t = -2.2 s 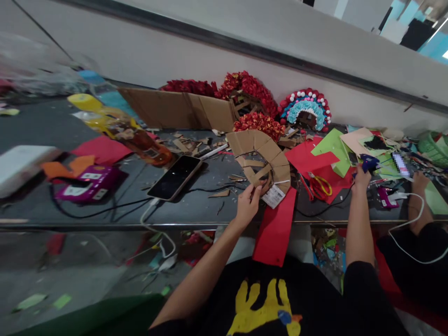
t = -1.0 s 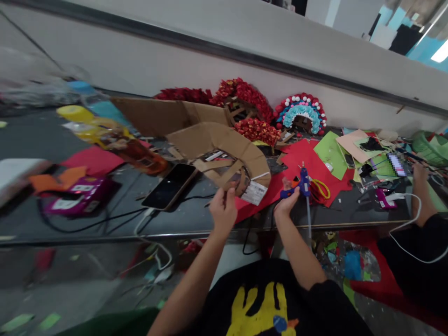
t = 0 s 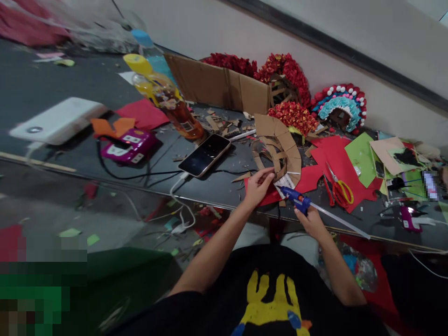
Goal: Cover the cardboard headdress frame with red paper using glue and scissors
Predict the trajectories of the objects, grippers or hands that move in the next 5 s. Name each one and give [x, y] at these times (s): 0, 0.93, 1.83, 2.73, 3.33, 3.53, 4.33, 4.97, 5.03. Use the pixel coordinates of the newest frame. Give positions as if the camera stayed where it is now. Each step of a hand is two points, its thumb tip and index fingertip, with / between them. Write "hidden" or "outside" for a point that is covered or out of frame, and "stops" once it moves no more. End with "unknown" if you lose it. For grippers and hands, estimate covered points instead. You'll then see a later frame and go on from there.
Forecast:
blue hot glue gun: [297, 200] [307, 192] [299, 200] [305, 200] [303, 203] [302, 204] [309, 203] [311, 198] [311, 198]
right hand: [295, 210]/[293, 209] [303, 204]/[303, 203] [299, 210]/[297, 210] [303, 210]/[302, 208] [301, 213]/[300, 211] [302, 213]/[300, 210] [307, 213]/[306, 207] [310, 205]/[309, 202] [310, 206]/[308, 203]

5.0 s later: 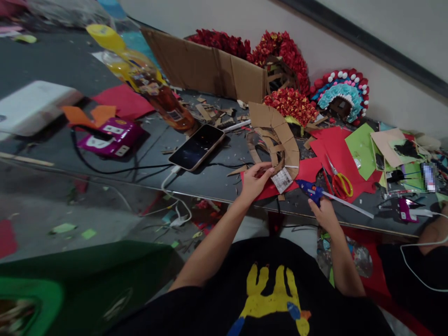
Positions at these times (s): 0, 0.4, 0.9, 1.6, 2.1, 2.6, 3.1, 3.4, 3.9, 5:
long red paper strip: [293, 178] [293, 178] [293, 178] [293, 178] [293, 178] [293, 178] [293, 178] [295, 179] [334, 186] [313, 180]
blue hot glue gun: [311, 191] [319, 187] [310, 178] [313, 182] [349, 178] [355, 175] stops
left hand: [273, 169]/[272, 166] [273, 169]/[272, 166] [273, 169]/[272, 165] [273, 169]/[272, 166] [270, 168]/[270, 165] [262, 182]/[258, 173] [283, 166]/[279, 166] [279, 166]/[279, 163] [273, 168]/[273, 164] [281, 206]/[281, 212]
right hand: [309, 200]/[308, 196] [315, 194]/[313, 192] [308, 186]/[306, 183] [312, 191]/[311, 191] [343, 185]/[343, 183] [354, 184]/[361, 177] [305, 187]/[309, 179] [299, 184]/[298, 177] [352, 191]/[356, 185] [329, 183]/[335, 177]

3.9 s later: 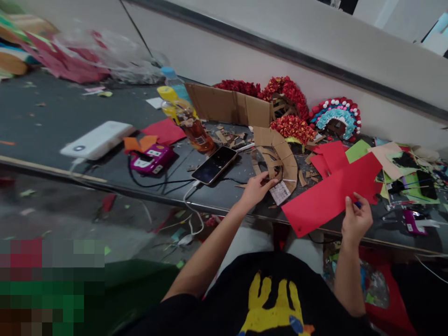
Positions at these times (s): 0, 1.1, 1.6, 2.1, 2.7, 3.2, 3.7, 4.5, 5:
long red paper strip: [333, 195] [314, 190] [322, 187] [306, 195] [304, 191] [304, 190] [305, 188] [302, 186] [301, 187]
left hand: [277, 180]/[277, 177] [284, 215]/[285, 222] [293, 216]/[307, 221] [289, 215]/[294, 221] [291, 212]/[294, 218] [292, 213]/[296, 218] [292, 210]/[297, 215] [293, 207]/[299, 215] [291, 206]/[300, 217]
right hand: [348, 198]/[353, 193] [328, 192]/[333, 187] [327, 196]/[331, 191] [320, 200]/[325, 192] [316, 198]/[321, 189] [316, 195]/[321, 184] [316, 193]/[322, 182] [315, 190]/[320, 180] [313, 189]/[317, 180]

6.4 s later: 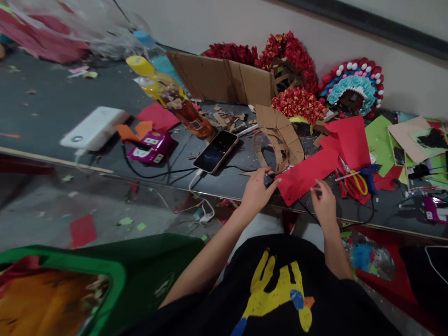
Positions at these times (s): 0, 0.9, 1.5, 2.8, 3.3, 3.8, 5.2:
long red paper strip: [308, 175] [311, 167] [308, 169] [309, 163] [299, 173] [305, 170] [296, 181]
left hand: [278, 180]/[272, 170] [280, 175]/[277, 180] [283, 174]/[278, 176] [283, 171]/[280, 173] [274, 170]/[272, 176] [276, 176]/[274, 176] [277, 170]/[280, 167]
right hand: [312, 187]/[313, 178] [285, 184]/[285, 172] [306, 175]/[304, 171] [297, 178]/[293, 165] [299, 180]/[295, 168] [281, 183]/[281, 173] [281, 200]/[289, 170]

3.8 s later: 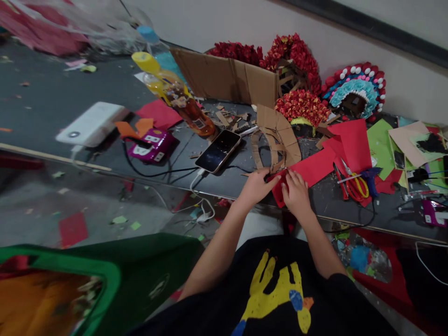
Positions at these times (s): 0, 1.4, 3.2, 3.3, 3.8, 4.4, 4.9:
cardboard headdress frame: [277, 142] [278, 141] [310, 187] [311, 190] [291, 192] [279, 209] [279, 215]
long red paper strip: [308, 172] [301, 181] [271, 179] stops
left hand: [279, 177]/[277, 177] [281, 171]/[284, 169] [303, 221]/[312, 213] [297, 223]/[305, 217] [255, 204]/[263, 197] [235, 206]/[252, 196] [235, 208]/[256, 198]
right hand: [284, 184]/[284, 174] [285, 202]/[294, 172] [307, 205]/[291, 194] [305, 207]/[287, 197] [288, 222]/[287, 218] [330, 217]/[322, 217] [331, 214]/[323, 223]

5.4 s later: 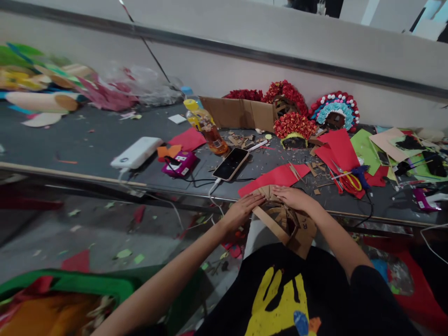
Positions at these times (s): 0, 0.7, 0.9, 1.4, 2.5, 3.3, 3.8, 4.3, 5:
cardboard headdress frame: [286, 218] [287, 218] [287, 218] [287, 217] [287, 216] [291, 176] [301, 133] [299, 132] [306, 130]
long red paper strip: [274, 177] [274, 177] [274, 177] [274, 177] [274, 177] [306, 178] [335, 178] [339, 181] [335, 202]
left hand: [251, 209]/[265, 200] [257, 208]/[268, 197] [255, 207]/[268, 197] [257, 207]/[269, 196] [255, 207]/[269, 195] [265, 185]/[272, 175] [311, 181]/[307, 175] [315, 195]/[312, 190] [321, 203]/[319, 194]
right hand: [278, 198]/[268, 193] [279, 198]/[268, 194] [279, 197]/[268, 195] [281, 190]/[269, 182] [285, 200]/[275, 196] [363, 190]/[361, 179] [323, 229]/[315, 229] [304, 233]/[298, 211] [326, 225]/[320, 204]

